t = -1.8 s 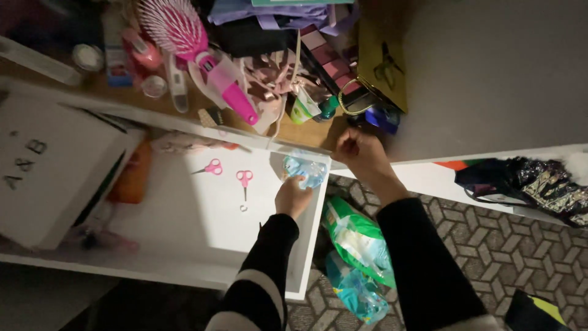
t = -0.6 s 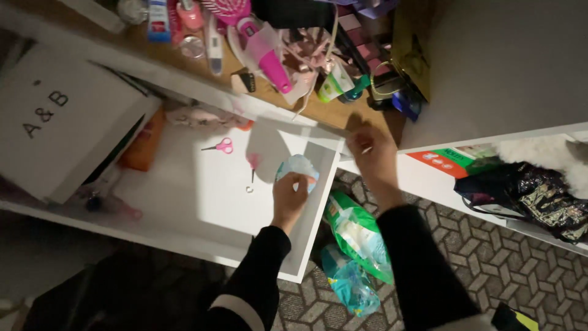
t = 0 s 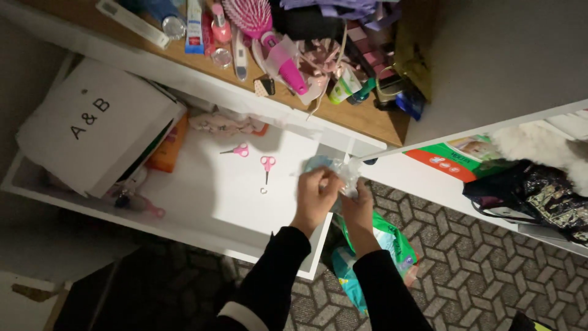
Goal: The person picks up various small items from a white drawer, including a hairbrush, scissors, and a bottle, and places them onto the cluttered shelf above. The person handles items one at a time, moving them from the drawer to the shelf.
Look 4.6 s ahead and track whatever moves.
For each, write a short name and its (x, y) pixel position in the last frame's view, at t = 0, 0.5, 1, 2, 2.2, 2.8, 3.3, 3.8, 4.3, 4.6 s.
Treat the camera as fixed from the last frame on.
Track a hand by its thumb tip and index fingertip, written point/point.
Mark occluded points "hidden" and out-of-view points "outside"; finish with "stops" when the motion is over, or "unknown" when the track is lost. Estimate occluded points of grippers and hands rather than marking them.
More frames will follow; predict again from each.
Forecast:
clear bag with light blue contents: (331, 172) (337, 172) (331, 176) (335, 172) (364, 141) (446, 38) (425, 38) (403, 46) stops
left hand: (337, 178)/(342, 184) (330, 168)/(323, 159) (329, 168)/(320, 171) (343, 165)/(339, 156) (389, 160)/(377, 121) (425, 93)/(419, 39) (394, 118)/(393, 90) (292, 216)/(297, 208) (230, 212)/(235, 214) (205, 184)/(211, 179)
right hand: (341, 189)/(350, 178) (345, 177)/(347, 170) (343, 160)/(348, 163) (319, 193)/(344, 151) (362, 163)/(374, 149) (418, 85)/(439, 52) (419, 82)/(448, 41) (295, 207)/(284, 199) (225, 201)/(222, 201) (206, 170)/(206, 170)

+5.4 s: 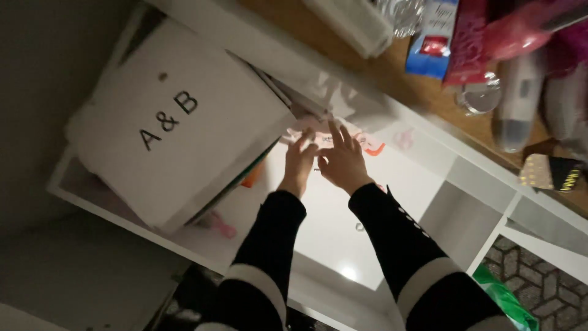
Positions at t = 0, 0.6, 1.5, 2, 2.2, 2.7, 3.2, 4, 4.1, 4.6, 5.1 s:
pale pink patterned cloth: (322, 131) (309, 135) (339, 217) (489, 151) outside hidden outside stops
orange-framed picture card: (372, 145) (372, 145) (372, 145) (372, 145) (372, 145) (372, 145) (372, 145) (372, 145) (372, 145) (358, 142) (354, 151)
left hand: (318, 144)/(312, 132) (315, 152)/(321, 162) (331, 193)/(335, 185) outside/(577, 131) unknown
right hand: (320, 161)/(318, 157) (317, 162)/(324, 153) (409, 183)/(359, 191) outside unknown

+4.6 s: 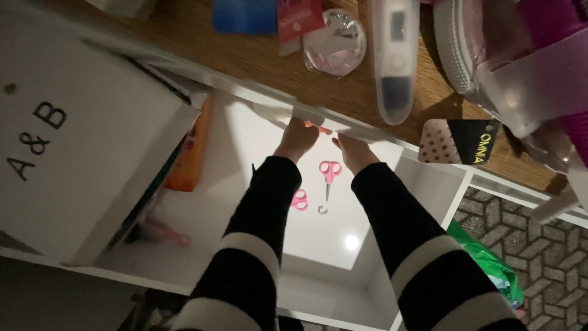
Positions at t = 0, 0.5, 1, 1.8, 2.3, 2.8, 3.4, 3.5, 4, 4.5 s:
orange-framed picture card: (318, 127) (319, 138) (295, 189) outside hidden hidden hidden hidden hidden hidden
left hand: (318, 130)/(311, 116) (316, 153)/(314, 139) (301, 196)/(287, 189) (271, 245)/(272, 242) unknown
right hand: (334, 136)/(335, 139) (312, 145)/(319, 146) (292, 196)/(297, 192) (295, 277)/(283, 253) unknown

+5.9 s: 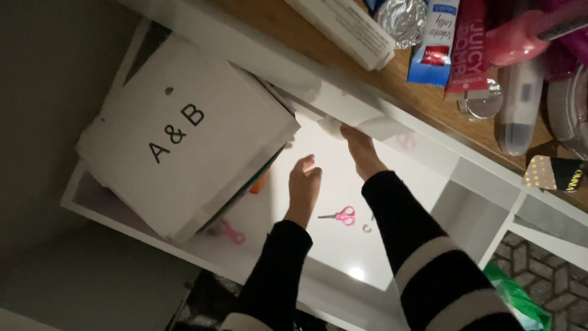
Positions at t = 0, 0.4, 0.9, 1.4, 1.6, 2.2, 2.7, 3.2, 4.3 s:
translucent white plastic bag with contents: (329, 126) (317, 164) (338, 192) (350, 210) (347, 225) (480, 272) outside outside outside
left hand: (318, 171)/(311, 158) (326, 177)/(305, 168) (309, 220)/(305, 193) (348, 222)/(338, 212) (347, 218)/(344, 215) (432, 264)/(416, 239) (502, 172)/(483, 150) (402, 59)/(379, 38) (359, 241)/(359, 253)
right hand: (340, 129)/(345, 128) (333, 183)/(329, 182) (346, 195)/(346, 190) (356, 212)/(351, 219) (393, 228)/(400, 200) (524, 277)/(488, 251) outside (408, 67)/outside (393, 251)/(377, 239)

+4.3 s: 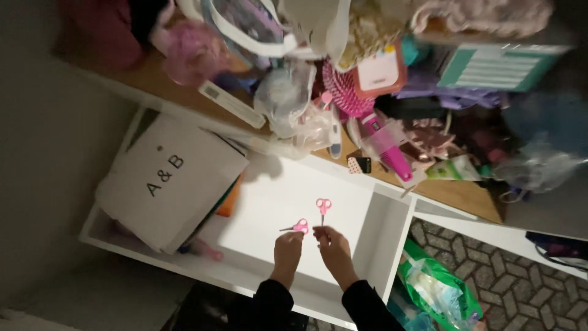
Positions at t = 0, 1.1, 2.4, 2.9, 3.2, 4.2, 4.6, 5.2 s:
small pink scissors: (298, 227) (301, 233) (271, 210) (211, 162) (197, 111) (196, 68) (192, 63) (202, 74)
left hand: (301, 233)/(304, 242) (305, 235)/(299, 235) (273, 206)/(272, 205) (202, 165)/(206, 160) (180, 129)/(181, 114) (190, 86)/(192, 73) (201, 94)/(194, 77) (275, 231)/(281, 217)
right hand: (321, 234)/(312, 229) (304, 234)/(306, 231) (274, 223)/(283, 212) (217, 172)/(229, 169) (197, 121)/(215, 117) (203, 68)/(220, 74) (190, 59)/(214, 64) (291, 226)/(282, 217)

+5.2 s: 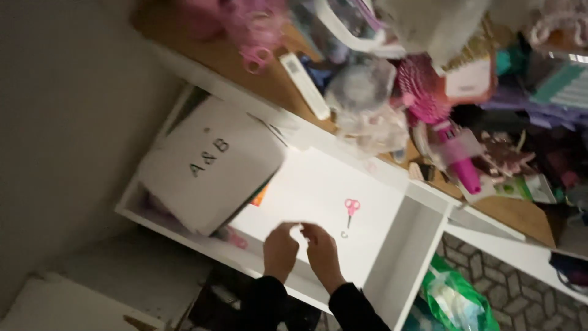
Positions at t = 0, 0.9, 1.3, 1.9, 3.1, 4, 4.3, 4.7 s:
small pink scissors: (351, 210) (340, 220) (339, 220) (334, 235) (279, 79) (282, 64) stops
left hand: (290, 237)/(297, 223) (338, 233)/(338, 230) (338, 234)/(337, 234) (338, 239)/(334, 238) (279, 113)/(279, 88) (279, 111)/(282, 105) (277, 114)/(277, 102) (277, 116)/(278, 99)
right hand: (311, 235)/(301, 224) (341, 232)/(345, 225) (336, 228)/(338, 226) (333, 245)/(332, 242) (291, 108)/(297, 104) (301, 106)/(298, 103) (302, 111)/(296, 91) (301, 112)/(294, 97)

